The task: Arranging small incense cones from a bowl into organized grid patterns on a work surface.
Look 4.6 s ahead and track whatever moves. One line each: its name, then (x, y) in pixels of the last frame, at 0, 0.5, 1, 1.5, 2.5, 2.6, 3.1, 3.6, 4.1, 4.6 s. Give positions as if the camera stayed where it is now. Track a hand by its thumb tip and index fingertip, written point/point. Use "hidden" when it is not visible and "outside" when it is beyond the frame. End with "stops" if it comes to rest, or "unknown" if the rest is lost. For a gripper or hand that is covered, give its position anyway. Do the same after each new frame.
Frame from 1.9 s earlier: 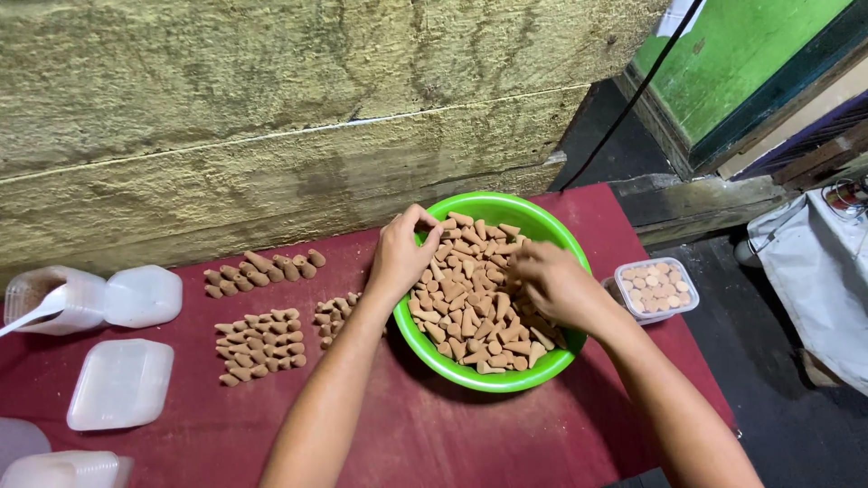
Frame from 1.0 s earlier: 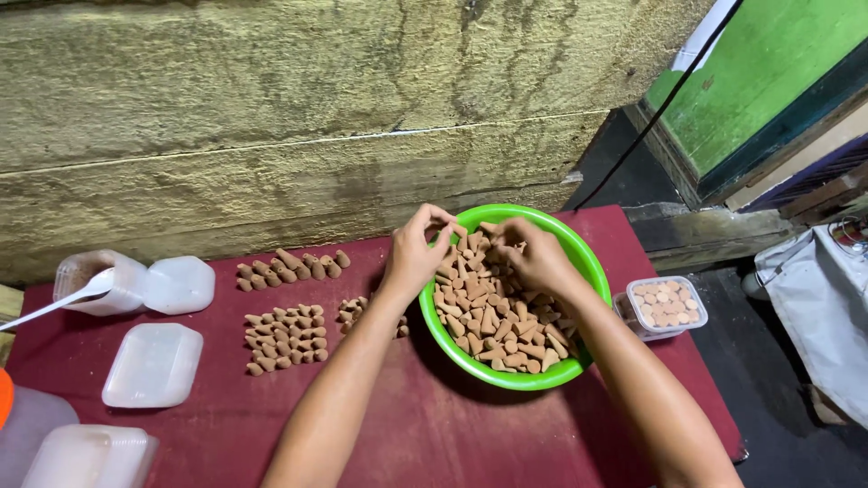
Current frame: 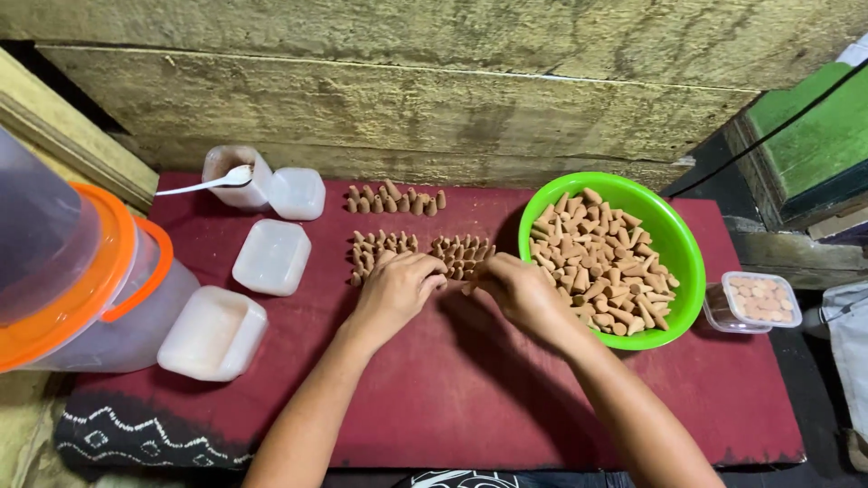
left hand: (443, 280)/(446, 272) (444, 282)/(436, 280) (449, 275)/(438, 275) (449, 264)/(443, 266) (578, 207)/(569, 204) (571, 209)/(569, 203) (623, 234)/(610, 217) (654, 291)/(656, 270) (565, 213)/(577, 214) (551, 212)/(570, 194)
right hand: (474, 285)/(472, 278) (452, 280)/(462, 275) (453, 275)/(461, 275) (483, 288)/(491, 285) (635, 287)/(640, 294) (635, 286)/(641, 294) (635, 286)/(640, 292) (660, 280)/(654, 289) (640, 294)/(640, 274) (610, 252)/(594, 246)

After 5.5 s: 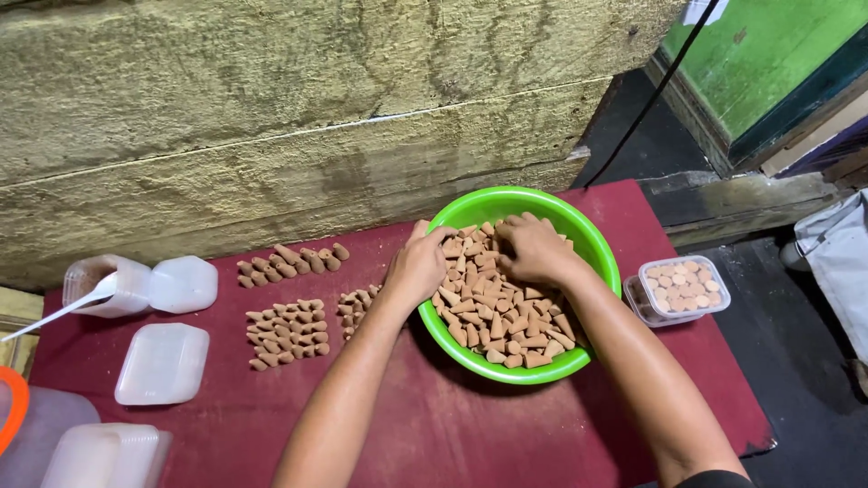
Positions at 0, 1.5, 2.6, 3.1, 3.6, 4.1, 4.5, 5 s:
small brown incense cone: hidden hidden (476, 249) (533, 209) (534, 208) (538, 204) (545, 200) (549, 202)
left hand: (437, 253)/(460, 237) (468, 252)/(460, 240) (465, 253)/(474, 237) (489, 295)/(490, 280) (523, 340)/(532, 309) (519, 274)/(513, 266) (518, 276)/(515, 269) (441, 267)/(443, 257)
right hand: (500, 263)/(501, 248) (490, 283)/(490, 270) (490, 254)/(491, 240) (522, 215)/(534, 213) (524, 211)/(535, 211) (525, 211)/(537, 211) (537, 201)/(548, 203) (549, 200)/(549, 191)

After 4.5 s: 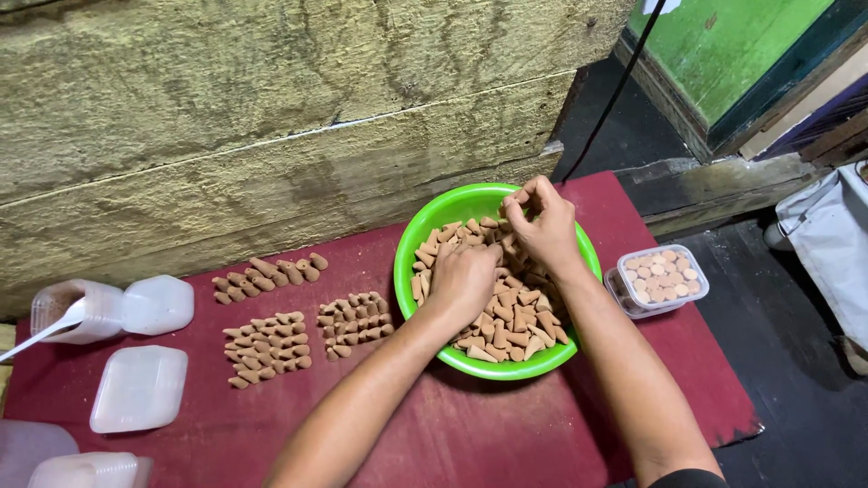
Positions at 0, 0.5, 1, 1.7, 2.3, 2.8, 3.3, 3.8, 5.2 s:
small brown incense cone: (518, 198) (522, 200) (380, 324) hidden hidden hidden hidden hidden (376, 344)
small brown incense cone: hidden (428, 266) (335, 344) hidden hidden (355, 351) stops
left hand: (499, 276)/(495, 269) (414, 273)/(415, 263) (331, 347)/(329, 342) (352, 346)/(348, 345) (359, 319)/(350, 322) (526, 368)/(543, 311) (509, 253)/(514, 235) (495, 280)/(502, 282) (538, 280)/(553, 265)
right hand: (510, 200)/(522, 201) (521, 198)/(520, 189) (379, 331)/(375, 319) (360, 351)/(372, 347) (472, 343)/(475, 340) (563, 256)/(548, 246) (581, 253)/(560, 246) (582, 258)/(560, 254) (589, 260)/(569, 254)

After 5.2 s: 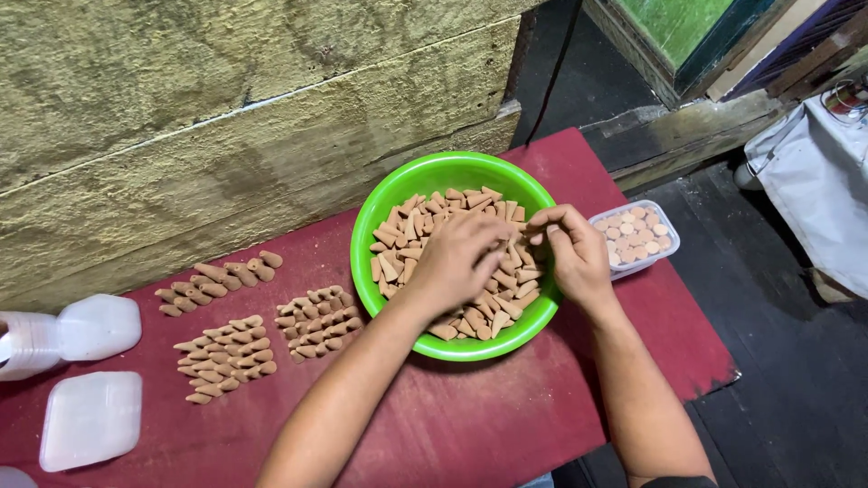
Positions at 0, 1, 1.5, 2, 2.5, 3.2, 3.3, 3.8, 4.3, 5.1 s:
small brown incense cone: hidden hidden hidden (407, 202) (408, 203) (406, 203) (405, 204) (404, 206) (346, 262) (302, 372)
small brown incense cone: hidden hidden hidden hidden hidden hidden hidden hidden (455, 294) (324, 363)
left hand: (501, 255)/(516, 237) (420, 195)/(423, 185) (398, 204)/(406, 195) (399, 208)/(405, 198) (398, 207)/(405, 198) (397, 207)/(404, 198) (396, 209)/(403, 199) (394, 209)/(402, 199) (341, 265)/(344, 241) (301, 366)/(306, 355)
right hand: (555, 227)/(533, 222) (545, 229)/(532, 224) (543, 274)/(549, 265) (531, 271)/(534, 269) (509, 240)/(515, 220) (496, 321)/(488, 296) (490, 323)/(491, 297) (474, 309)/(472, 296) (462, 296)/(453, 276) (329, 366)/(334, 362)

